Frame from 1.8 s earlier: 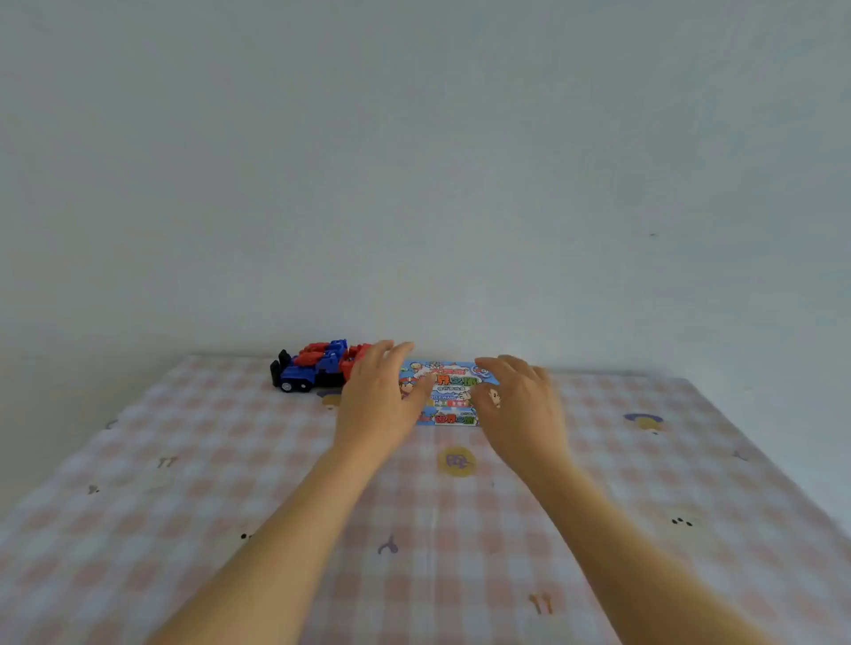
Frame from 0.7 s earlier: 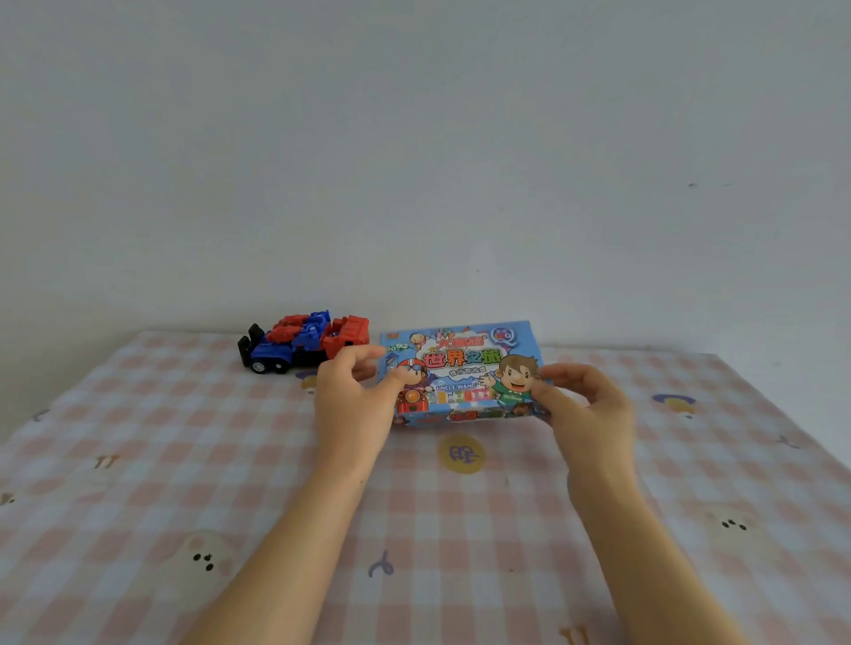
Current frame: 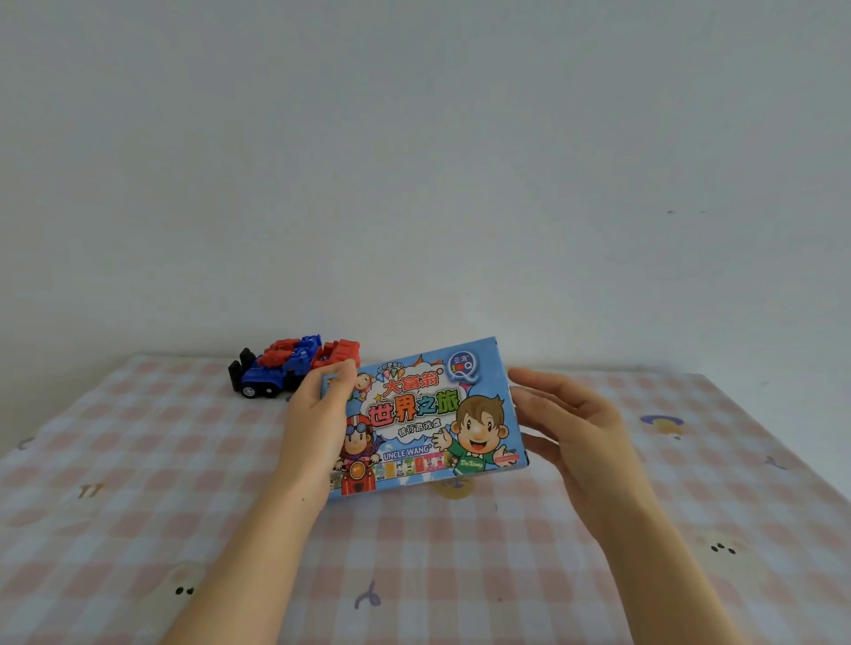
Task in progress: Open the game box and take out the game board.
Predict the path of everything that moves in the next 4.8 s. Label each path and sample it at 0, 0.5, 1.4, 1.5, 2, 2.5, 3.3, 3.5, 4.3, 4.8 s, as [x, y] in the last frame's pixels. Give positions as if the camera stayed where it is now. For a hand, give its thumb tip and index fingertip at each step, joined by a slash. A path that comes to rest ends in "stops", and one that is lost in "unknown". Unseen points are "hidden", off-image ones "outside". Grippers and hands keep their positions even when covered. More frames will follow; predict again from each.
blue cartoon game box: [418, 416] [427, 419] [413, 426] [411, 427] [408, 418] [412, 421] [412, 420] [414, 422] [394, 412] [412, 432]
left hand: [350, 356]/[358, 363] [404, 371]/[370, 344] [481, 496]/[452, 363] [481, 493]/[449, 364] [477, 485]/[441, 357] [480, 485]/[445, 362] [480, 487]/[447, 365] [481, 490]/[451, 368] [468, 472]/[428, 354] [479, 497]/[454, 380]
right hand: [515, 397]/[507, 379] [513, 403]/[510, 369] [496, 429]/[488, 365] [491, 429]/[484, 368] [498, 405]/[483, 381] [503, 406]/[486, 381] [513, 403]/[513, 385] [513, 402]/[501, 376] [505, 421]/[490, 408] [493, 422]/[490, 442]

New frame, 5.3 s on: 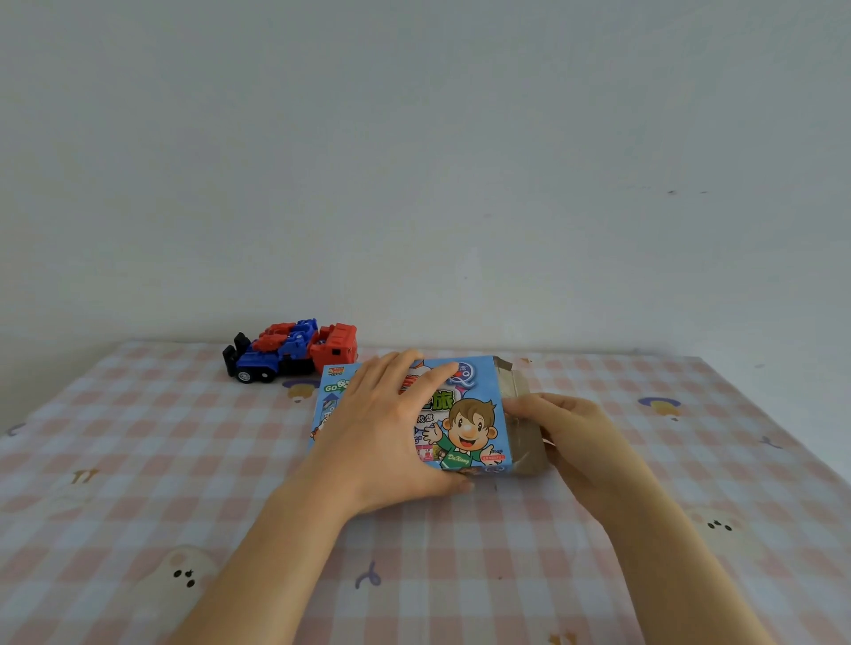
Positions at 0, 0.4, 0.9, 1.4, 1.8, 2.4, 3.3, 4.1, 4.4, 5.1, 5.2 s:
blue cartoon game box: [412, 415] [406, 412] [394, 421] [386, 407] [382, 407] [373, 406] [341, 358] [377, 369] [428, 354] [421, 342] [397, 311]
colorful folding paper game board: hidden [513, 402] [504, 409] [504, 382] [507, 381] [513, 380] [519, 392] [525, 416] stops
clear tray of cards and game pieces: hidden [528, 449] [520, 453] [520, 427] [514, 426] [527, 421] [519, 429] [533, 453] stops
left hand: [478, 481]/[455, 359] [475, 480]/[449, 358] [464, 484]/[441, 366] [464, 463]/[422, 352] [459, 468]/[420, 349] [448, 467]/[414, 349] [421, 392]/[359, 303] [454, 429]/[400, 295] [438, 381]/[379, 286] [377, 364]/[369, 333] [385, 339]/[360, 309]
right hand: [499, 407]/[493, 422] [554, 393]/[555, 404] [526, 398]/[524, 377] [513, 383]/[530, 367] [556, 379]/[563, 350] [581, 372]/[577, 352] [592, 381]/[584, 361] [467, 396]/[462, 381] [523, 372]/[512, 354] [499, 400]/[499, 321] [497, 395]/[503, 315]

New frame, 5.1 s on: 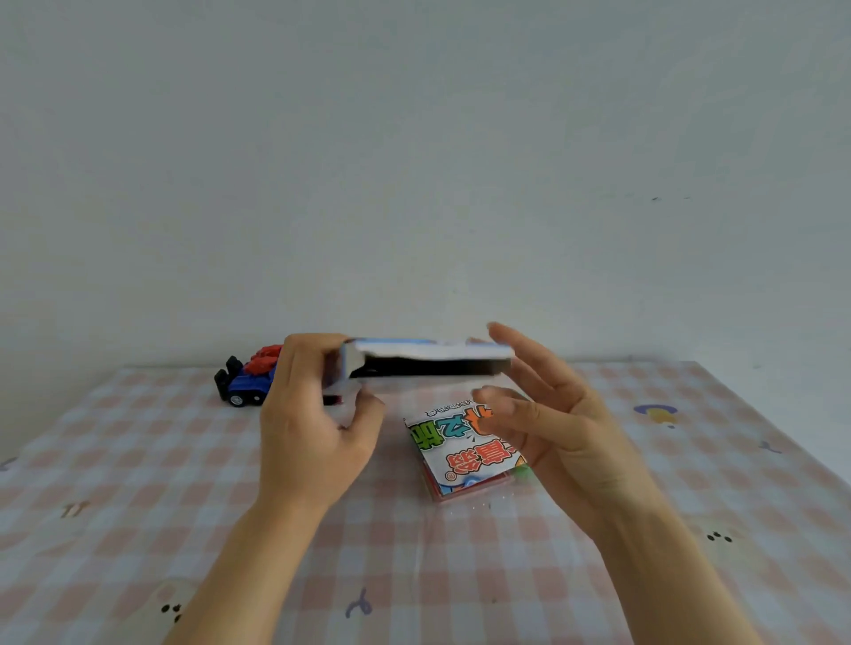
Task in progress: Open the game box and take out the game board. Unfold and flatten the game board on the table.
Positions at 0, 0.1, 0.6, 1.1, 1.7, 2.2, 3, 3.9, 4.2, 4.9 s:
blue cartoon game box: [406, 362] [379, 333] [349, 366] [137, 337] [103, 425] [103, 427] [83, 422] stops
red and blue toy truck: [262, 375] [262, 375] [262, 375] [262, 375] [262, 375] [248, 379] [254, 385] [219, 380] [197, 376] [187, 395]
left hand: [362, 386]/[353, 355] [368, 361]/[342, 332] [297, 324]/[282, 315] [68, 346]/[75, 342] [69, 400]/[50, 402] [159, 412]/[121, 387] [277, 406]/[276, 346] [263, 395]/[238, 337] [236, 390]/[214, 332] [297, 364]/[275, 319]
right hand: [484, 418]/[482, 338] [483, 413]/[487, 331] [404, 430]/[409, 369] [270, 390]/[262, 366] [223, 418]/[194, 416] [319, 393]/[324, 343] [310, 400]/[295, 355] [341, 382]/[337, 332] [335, 394]/[326, 350] [354, 386]/[338, 359]

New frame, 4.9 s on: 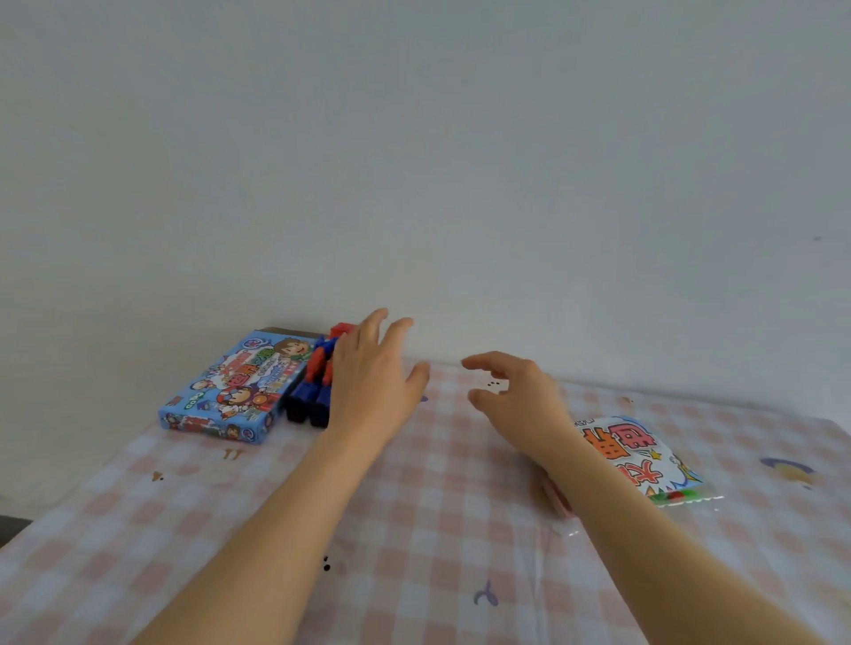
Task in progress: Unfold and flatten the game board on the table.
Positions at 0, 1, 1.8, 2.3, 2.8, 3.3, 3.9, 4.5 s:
colorful folding paper game board: [625, 456] [543, 436] [320, 467] [268, 483] [291, 446] [254, 389] [490, 421] [582, 459]
clear tray of cards and game pieces: [645, 492] [563, 476] [316, 521] [256, 539] [280, 511] stops
left hand: [424, 359]/[407, 314] [544, 492]/[518, 387] [288, 563]/[295, 420] [233, 555]/[247, 425] [267, 416]/[268, 416] [191, 361]/[195, 371] [441, 374]/[440, 377] [569, 410]/[560, 401]
right hand: [475, 388]/[461, 359] [615, 438]/[619, 411] [372, 463]/[374, 424] [339, 484]/[337, 450] [387, 422]/[383, 403] [381, 454]/[386, 411] [556, 411]/[565, 354] [647, 421]/[642, 404]

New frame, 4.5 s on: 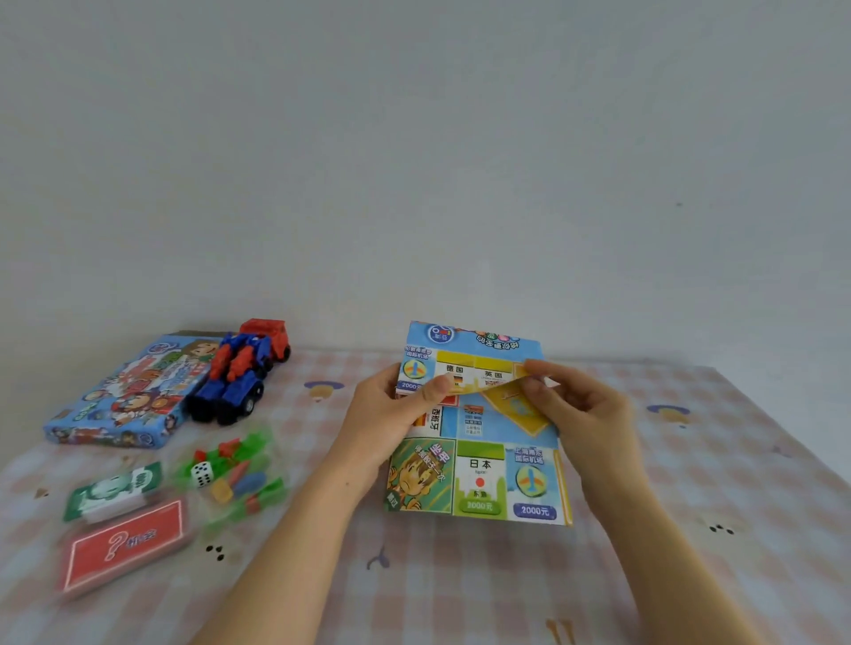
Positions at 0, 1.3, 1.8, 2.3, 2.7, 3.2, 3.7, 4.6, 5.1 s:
colorful folding paper game board: [477, 423] [484, 423] [501, 455] [469, 396] [498, 381] [497, 425] [491, 427] [505, 398] [448, 381]
left hand: [453, 377]/[450, 370] [452, 404]/[430, 343] [446, 404]/[430, 351] [397, 357]/[403, 363] [431, 365]/[444, 381] [438, 409]/[439, 357] [438, 409]/[444, 362] [423, 375]/[435, 371] [381, 354]/[391, 354]
right hand: [529, 380]/[525, 366] [549, 380]/[519, 386] [556, 410]/[544, 403] [566, 373]/[558, 394] [607, 355]/[548, 374] [559, 376]/[520, 397] [554, 398]/[528, 393] [560, 395]/[556, 367] [517, 410]/[512, 425]

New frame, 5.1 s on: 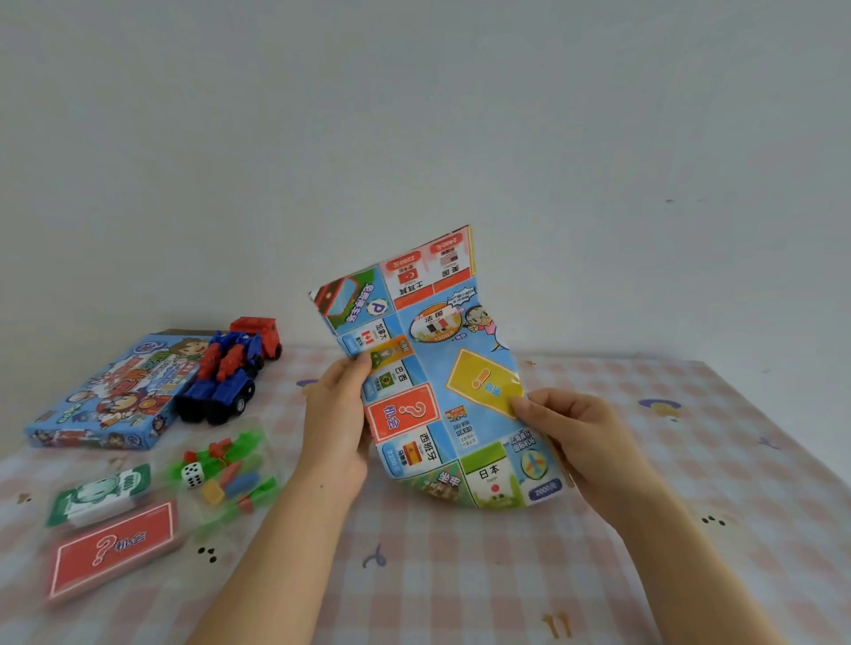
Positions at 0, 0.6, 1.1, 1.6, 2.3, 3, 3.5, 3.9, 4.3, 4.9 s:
colorful folding paper game board: [441, 379] [438, 397] [447, 403] [449, 394] [468, 364] [426, 334] [476, 366] [495, 410] [494, 419] [496, 417]
left hand: [373, 352]/[383, 352] [375, 349]/[371, 373] [397, 335]/[438, 338] [411, 361]/[454, 340] [484, 404]/[471, 375] [424, 364]/[418, 339] [355, 331]/[373, 345] [512, 417]/[476, 354] [525, 501]/[506, 431] [537, 521]/[522, 442]
right hand: [511, 407]/[506, 422] [508, 408]/[513, 416] [440, 430]/[468, 360] [454, 427]/[460, 366] [435, 447]/[450, 423] [504, 386]/[485, 369] [630, 347]/[615, 367] [628, 371]/[623, 364] [606, 370]/[615, 353] [585, 375]/[600, 357]

